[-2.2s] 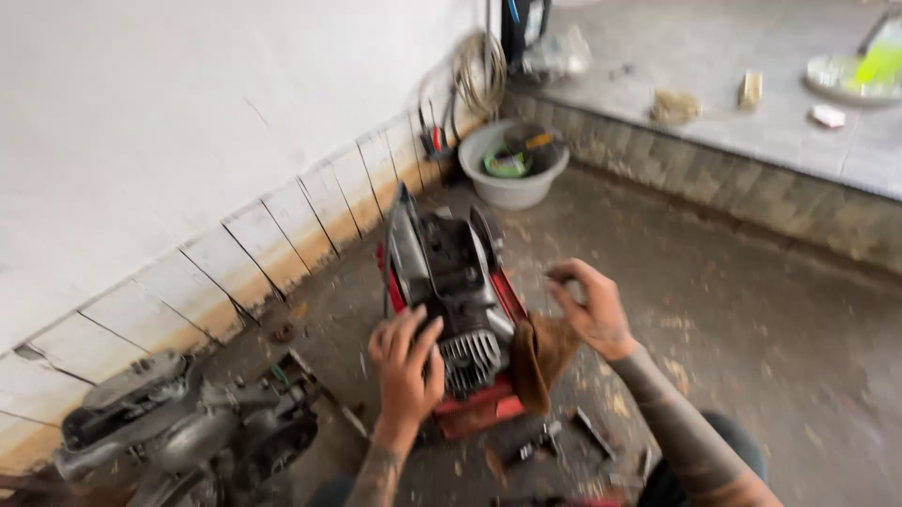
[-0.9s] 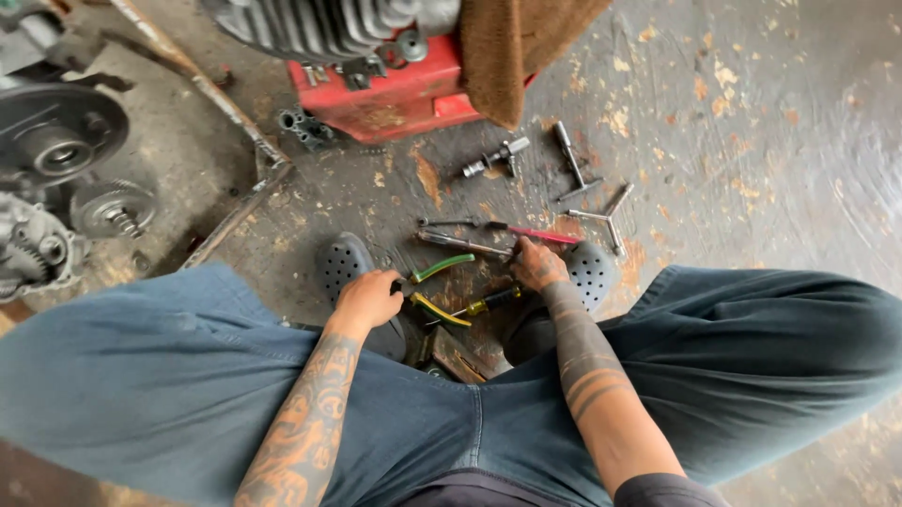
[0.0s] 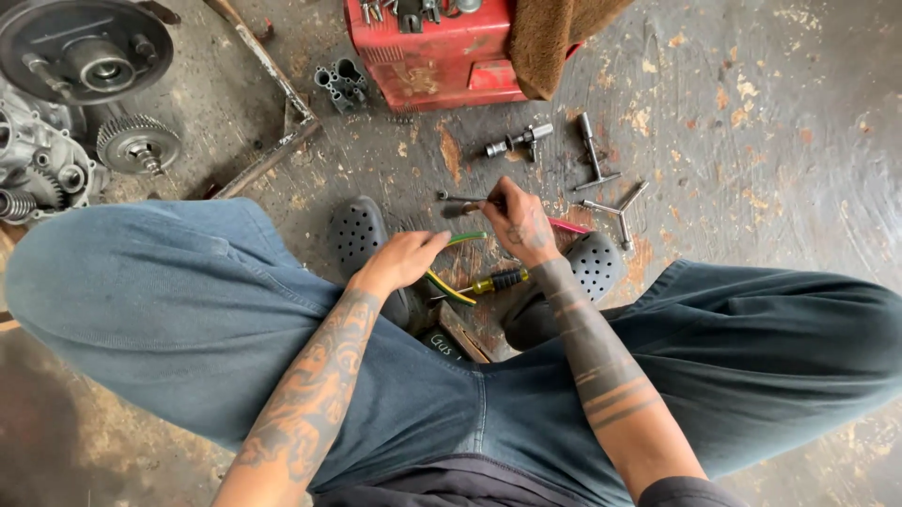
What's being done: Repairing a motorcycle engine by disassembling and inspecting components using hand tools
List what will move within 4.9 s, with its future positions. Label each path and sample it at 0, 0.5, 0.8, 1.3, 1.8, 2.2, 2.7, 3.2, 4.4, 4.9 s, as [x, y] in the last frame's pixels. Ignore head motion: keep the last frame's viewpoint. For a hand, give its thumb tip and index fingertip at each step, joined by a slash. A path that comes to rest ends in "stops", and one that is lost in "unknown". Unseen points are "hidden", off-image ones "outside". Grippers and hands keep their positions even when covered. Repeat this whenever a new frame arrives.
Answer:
large dark-handled metal screwdriver: [468, 207] [425, 161] [415, 3] hidden hidden hidden hidden hidden hidden hidden
left hand: [450, 231]/[440, 245] [446, 154]/[464, 140] [475, 62]/[487, 77] unknown
right hand: [482, 206]/[493, 201] [468, 254]/[481, 246] [583, 198]/[606, 145] unknown

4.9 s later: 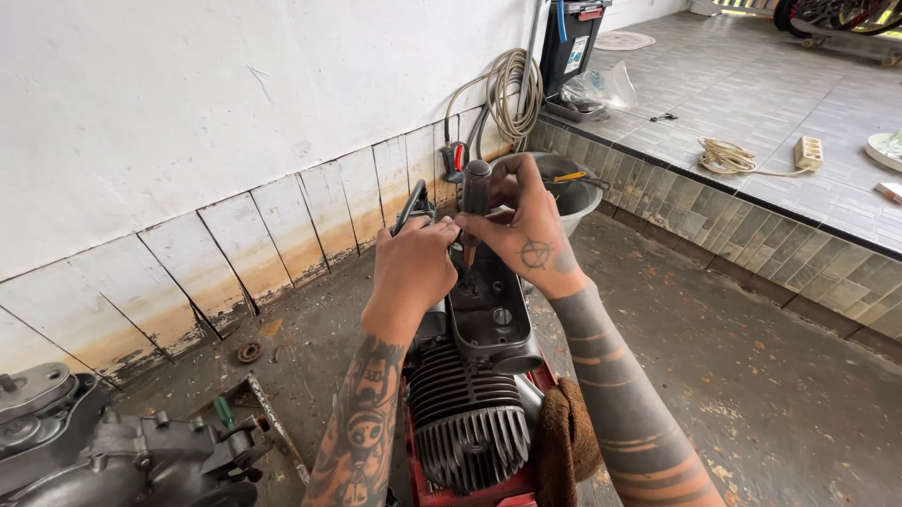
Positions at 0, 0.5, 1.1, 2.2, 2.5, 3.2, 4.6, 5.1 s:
large dark-handled metal screwdriver: [472, 211] [471, 218] [467, 223] [469, 215] [466, 212] [464, 204] [479, 213] [777, 216]
left hand: [437, 251]/[458, 228] [434, 253]/[457, 227] [436, 252]/[457, 230] [472, 225]/[471, 212] [471, 231]/[468, 223] [467, 235]/[468, 227] [478, 255]/[465, 253] [484, 305]/[481, 232]
right hand: [459, 217]/[496, 181] [471, 198]/[464, 153] [456, 203]/[454, 146] [451, 196]/[437, 157] [451, 210]/[439, 159] [444, 201]/[444, 163] [485, 165]/[472, 201] outside

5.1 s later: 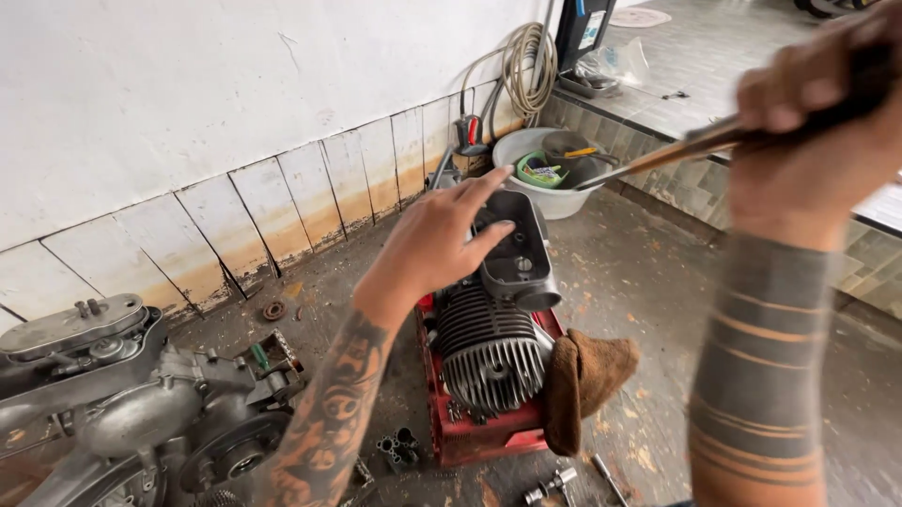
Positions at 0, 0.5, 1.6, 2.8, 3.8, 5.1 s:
large dark-handled metal screwdriver: [740, 131] hidden outside outside outside outside
left hand: [505, 226]/[505, 164] [493, 396]/[489, 369] outside outside outside outside

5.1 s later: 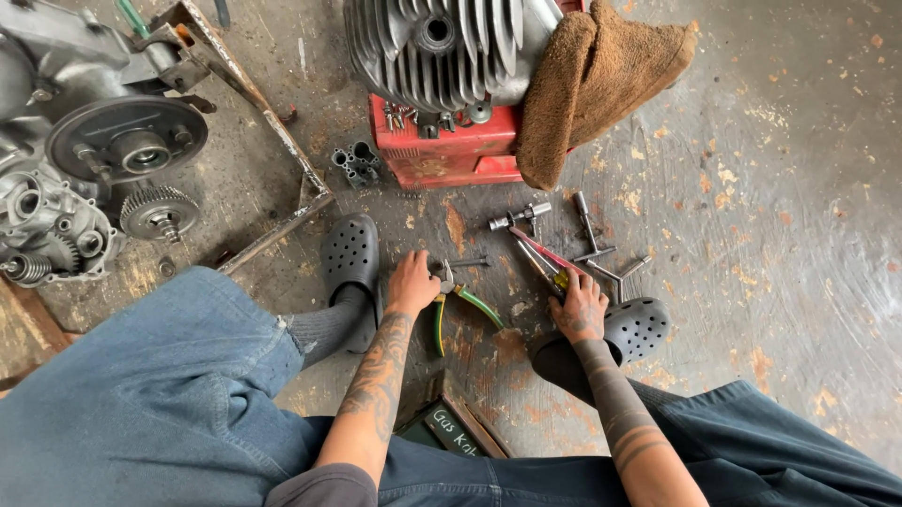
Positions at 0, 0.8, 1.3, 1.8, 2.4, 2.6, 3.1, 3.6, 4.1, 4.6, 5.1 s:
green and yellow pliers: [454, 299] [475, 306] [457, 300] [460, 293] [484, 279] [491, 275] [489, 273] [481, 283] [492, 297] [484, 303] [484, 303]
long dark bolt: [467, 262] [494, 280] [503, 271] stops
left hand: [435, 279]/[427, 259] [491, 269]/[491, 272] [441, 271]/[438, 259] [450, 323]/[442, 323] [481, 311]/[474, 299] [486, 310]/[479, 290] [477, 318]/[497, 287] [474, 320]/[495, 291] [480, 289]/[491, 267] [498, 244]/[496, 218] [497, 239]/[498, 221]
right hand: [550, 303]/[569, 270] [548, 304]/[566, 271] [545, 299]/[567, 269] [489, 336]/[494, 311] [497, 330]/[513, 307] [506, 325]/[519, 300] [508, 321]/[514, 300] [512, 313]/[516, 279] [520, 311]/[530, 279] [590, 304]/[601, 287] [576, 298]/[582, 285]

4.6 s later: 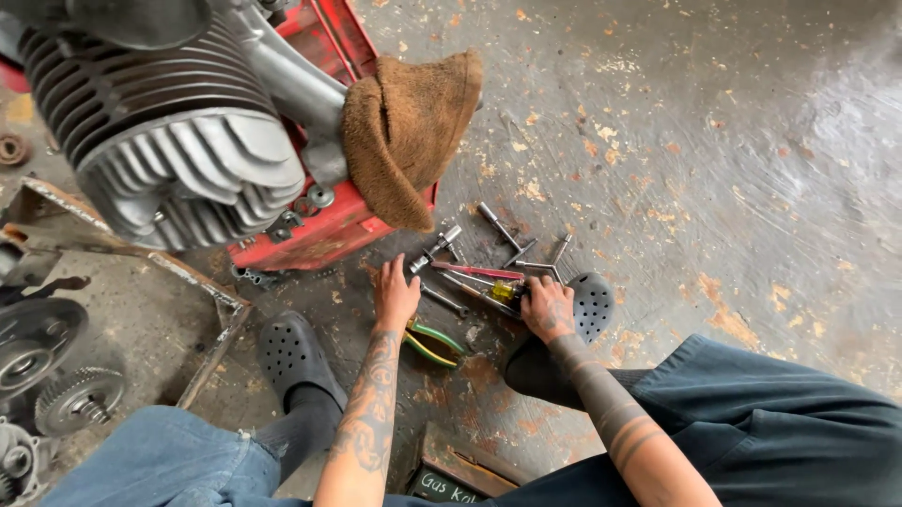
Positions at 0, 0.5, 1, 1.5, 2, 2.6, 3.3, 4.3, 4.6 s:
yellow and black screwdriver: [503, 290] [495, 293] [495, 291] [496, 292] [495, 293] [485, 284] [482, 284] [485, 282] [484, 274]
chrome socket wrench: [435, 249] [432, 249] [414, 256] [407, 261] stops
left hand: [416, 281]/[404, 257] [414, 276]/[409, 259] [403, 281]/[396, 267] [400, 288]/[391, 275] [401, 287]/[391, 273] [407, 299]/[395, 275] [407, 303]/[389, 276] [402, 287]/[387, 277] [405, 299]/[384, 278]
right hand: [524, 300]/[527, 280] [507, 300]/[508, 286] [492, 306]/[506, 275] [495, 313]/[507, 283] [497, 309]/[510, 284] [490, 294]/[492, 278] [485, 318]/[488, 298] [475, 310]/[482, 294] [472, 301]/[475, 284]

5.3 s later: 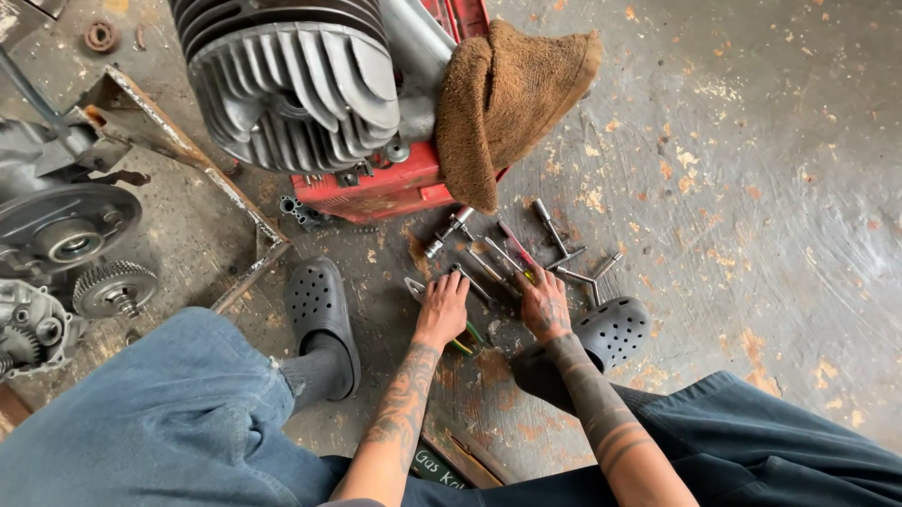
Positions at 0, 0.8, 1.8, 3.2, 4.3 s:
green and yellow pliers: [458, 330] [458, 330] [441, 303] [460, 307] [470, 313]
left hand: [461, 303]/[466, 279] [460, 303]/[470, 278] [424, 308]/[416, 291] [433, 309]/[431, 274] [432, 304]/[430, 275]
right hand: [524, 292]/[516, 274] [515, 288]/[518, 268] [471, 345]/[467, 317] [490, 352]/[487, 317] [497, 352]/[497, 323]

